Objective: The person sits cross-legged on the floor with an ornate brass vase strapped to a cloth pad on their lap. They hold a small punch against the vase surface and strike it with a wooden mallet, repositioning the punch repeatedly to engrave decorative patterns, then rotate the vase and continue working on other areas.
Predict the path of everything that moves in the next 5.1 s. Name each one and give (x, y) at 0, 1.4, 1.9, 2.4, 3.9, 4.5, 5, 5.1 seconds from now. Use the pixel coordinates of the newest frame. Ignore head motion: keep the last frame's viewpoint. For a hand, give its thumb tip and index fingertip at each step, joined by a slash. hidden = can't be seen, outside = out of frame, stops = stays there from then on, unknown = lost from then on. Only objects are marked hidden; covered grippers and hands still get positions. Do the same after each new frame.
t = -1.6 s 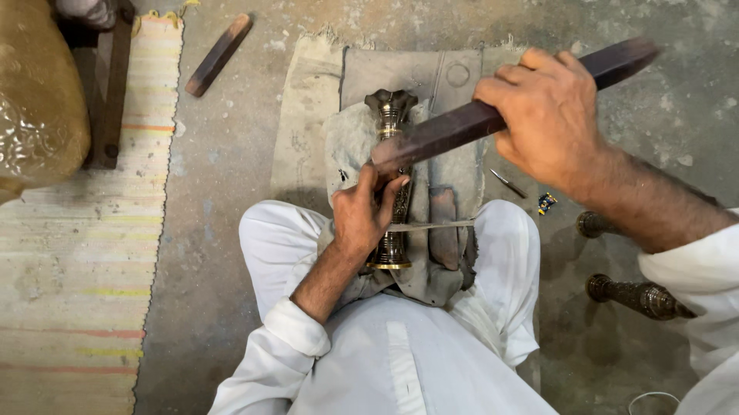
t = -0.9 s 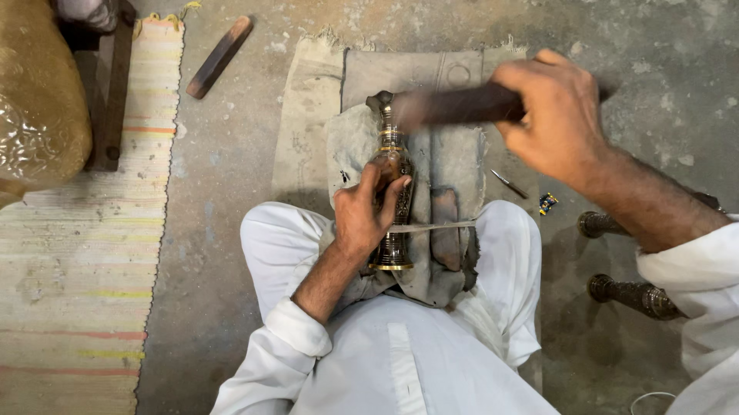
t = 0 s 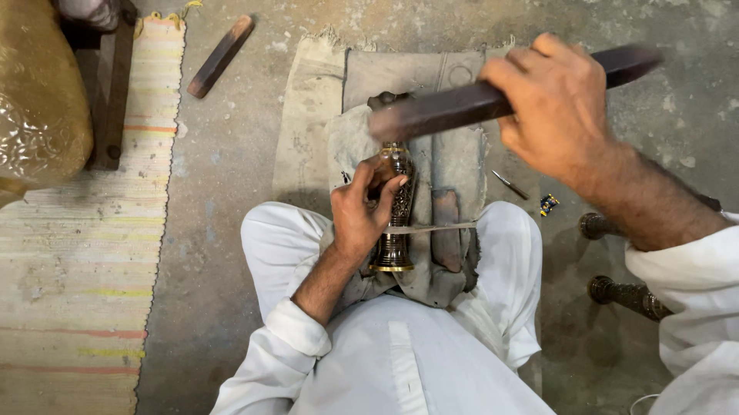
long dark wooden mallet stick: (516, 91) (505, 122) (516, 98) (508, 129) (395, 232) (462, 180) (475, 137) (472, 122)
small punch with orange-brown handle: (382, 173) (410, 149) (408, 147) (408, 149) (370, 186) (385, 133) (391, 135) (392, 135)
ornate engraved brass vase: (393, 183) (393, 183) (393, 183) (393, 183) (373, 155) (373, 166) stops
left hand: (403, 179)/(383, 157) (412, 165)/(406, 139) (409, 163)/(402, 141) (409, 163)/(406, 138) (380, 186)/(374, 174) (387, 147)/(387, 121) (392, 150)/(389, 125) (392, 150)/(391, 126)
right hand: (505, 102)/(493, 85) (498, 135)/(505, 121) (484, 127)/(497, 121) (493, 135)/(499, 122) (393, 235)/(392, 221) (451, 184)/(448, 172) (464, 136)/(468, 125) (469, 131)/(472, 118)

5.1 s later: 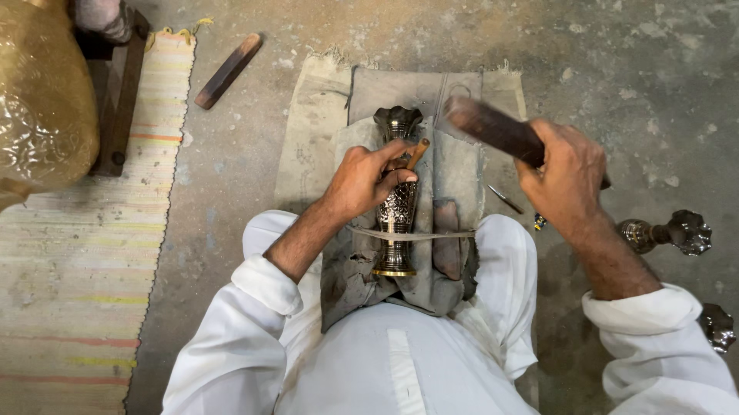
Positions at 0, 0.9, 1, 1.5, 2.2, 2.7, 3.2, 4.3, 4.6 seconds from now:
long dark wooden mallet stick: (525, 143) (548, 157) (544, 145) (555, 148) (568, 143) (538, 181) (548, 189) (570, 196) (592, 198)
small punch with orange-brown handle: (416, 157) (425, 166) (427, 165) (430, 170) (428, 164) (450, 173) (451, 176) (461, 186) (464, 187)
left hand: (416, 177)/(415, 145) (424, 183)/(424, 150) (426, 185)/(426, 152) (428, 191)/(429, 160) (429, 186)/(424, 150) (443, 196)/(449, 164) (442, 201)/(447, 170) (451, 211)/(461, 178) (455, 213)/(464, 179)
right hand: (521, 155)/(526, 138) (530, 160)/(540, 147) (530, 157)/(545, 145) (545, 175)/(552, 153) (553, 157)/(556, 135) (521, 203)/(535, 184) (536, 193)/(550, 178) (555, 201)/(576, 188) (565, 204)/(584, 187)

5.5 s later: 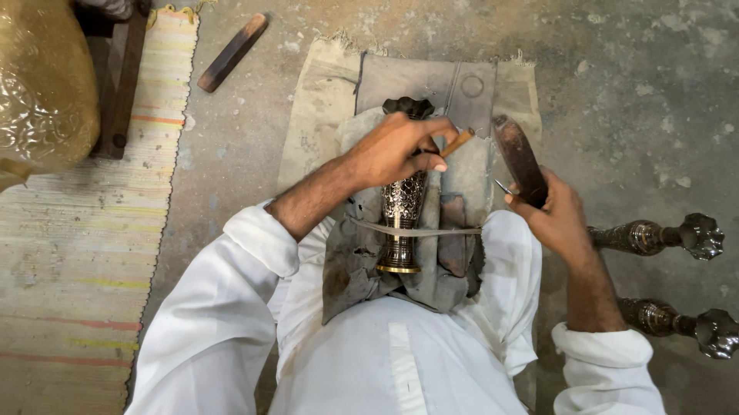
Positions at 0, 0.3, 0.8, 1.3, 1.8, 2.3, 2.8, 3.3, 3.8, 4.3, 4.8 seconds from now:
long dark wooden mallet stick: (528, 176) (526, 177) (518, 184) (525, 187) (545, 188) (557, 192) (554, 175) (502, 196) (526, 140) (524, 133) (515, 128)
small punch with orange-brown handle: (454, 145) (455, 156) (453, 158) (455, 159) (458, 163) (459, 163) (457, 156) (418, 149) stops
left hand: (445, 169)/(450, 140) (444, 177)/(454, 147) (442, 176)/(452, 147) (443, 178)/(453, 153) (445, 180)/(458, 153) (448, 182)/(459, 155) (444, 176)/(454, 150) (420, 167)/(420, 137) stops
right hand: (505, 199)/(516, 181) (502, 189)/(516, 179) (512, 192)/(524, 182) (511, 192)/(524, 182) (514, 193)/(530, 186) (517, 202)/(533, 192) (520, 194)/(537, 181) (485, 216)/(494, 200) (520, 148)/(523, 132) (513, 139)/(511, 123) (505, 136)/(513, 119)

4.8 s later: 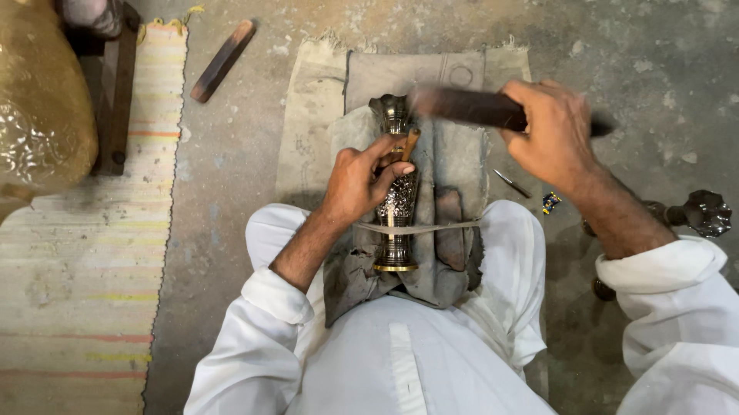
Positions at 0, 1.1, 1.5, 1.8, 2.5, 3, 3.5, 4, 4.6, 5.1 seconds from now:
long dark wooden mallet stick: (512, 113) (517, 108) (503, 103) (516, 113) (521, 116) (522, 110) (553, 121) (491, 225) (561, 196) (524, 196)
small punch with orange-brown handle: (409, 149) (402, 160) (403, 158) (404, 158) (406, 157) (407, 157) (390, 154) (429, 154) (446, 169) (448, 168)
left hand: (412, 166)/(404, 135) (407, 178)/(397, 147) (408, 175)/(397, 146) (410, 173)/(400, 145) (410, 176)/(401, 148) (409, 174)/(403, 144) (400, 167)/(392, 139) (423, 176)/(432, 145) (432, 193)/(446, 163) (434, 189)/(448, 158)
right hand: (501, 123)/(507, 103) (499, 124)/(512, 110) (507, 124)/(499, 108) (507, 122)/(502, 106) (505, 123)/(512, 110) (521, 124)/(526, 110) (534, 137)/(524, 116) (470, 242)/(476, 230) (524, 199)/(541, 194) (509, 199)/(520, 184)

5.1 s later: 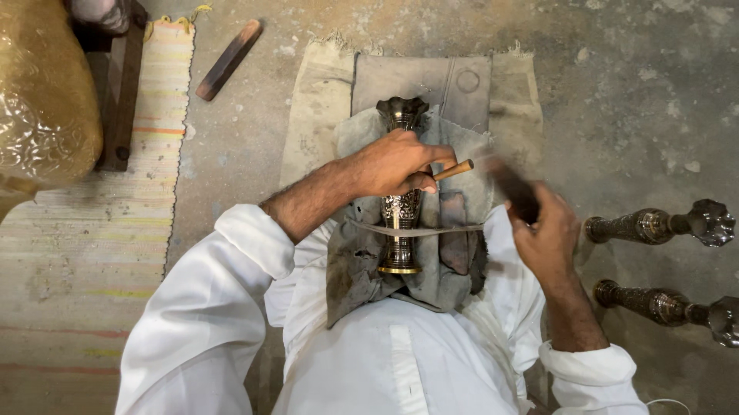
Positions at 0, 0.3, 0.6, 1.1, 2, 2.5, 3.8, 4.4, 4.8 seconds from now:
long dark wooden mallet stick: (523, 201) (539, 191) (550, 189) (526, 197) (520, 219) (436, 261) (529, 213) (531, 219) (563, 224)
small punch with orange-brown handle: (450, 172) (450, 171) (451, 172) (451, 172) (429, 151) (420, 146) (456, 181) (456, 186) (456, 189)
left hand: (436, 192)/(451, 162) (437, 191)/(450, 162) (437, 192)/(451, 163) (436, 194)/(450, 165) (427, 173)/(437, 146) (415, 171)/(422, 133) (440, 200)/(455, 174) (441, 201)/(458, 173) (440, 204)/(456, 182)
right hand: (509, 203)/(520, 189) (518, 196)/(535, 184) (515, 197)/(529, 186) (514, 203)/(531, 188) (503, 231)/(518, 216) (424, 274)/(436, 258) (523, 221)/(542, 203) (525, 226)/(543, 204) (527, 226)/(546, 209)

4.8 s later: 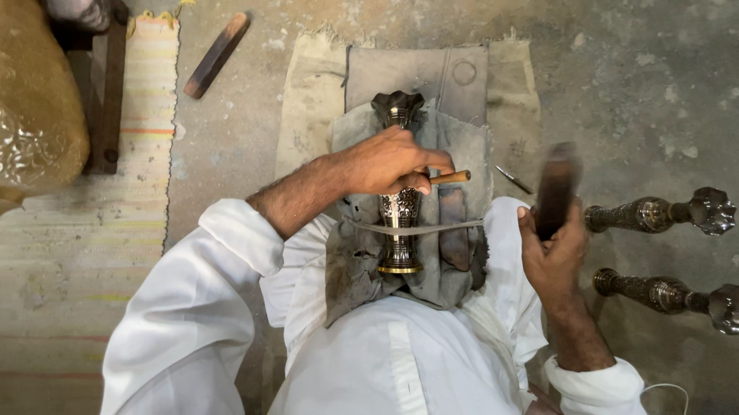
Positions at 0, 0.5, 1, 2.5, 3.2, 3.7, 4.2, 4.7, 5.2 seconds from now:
long dark wooden mallet stick: (552, 210) (526, 213) (545, 208) (478, 239) (512, 237) (512, 243) (491, 237) (524, 204) (494, 236)
small punch with orange-brown handle: (447, 179) (446, 179) (450, 175) (435, 186) (444, 201) (445, 207) (431, 186) (400, 161) (379, 154)
left hand: (432, 194)/(447, 172) (433, 195)/(451, 170) (437, 195)/(452, 167) (428, 205)/(437, 178) (429, 216)/(449, 192) (431, 215)/(454, 196) (427, 207)/(432, 179) (405, 182)/(403, 157) (389, 176)/(383, 152)
right hand: (518, 213)/(535, 196) (521, 221)/(540, 199) (518, 221)/(538, 194) (461, 255)/(464, 239) (499, 241)/(520, 220) (505, 253)/(521, 231) (478, 254)/(487, 237) (506, 220)/(517, 200) (476, 245)/(471, 231)

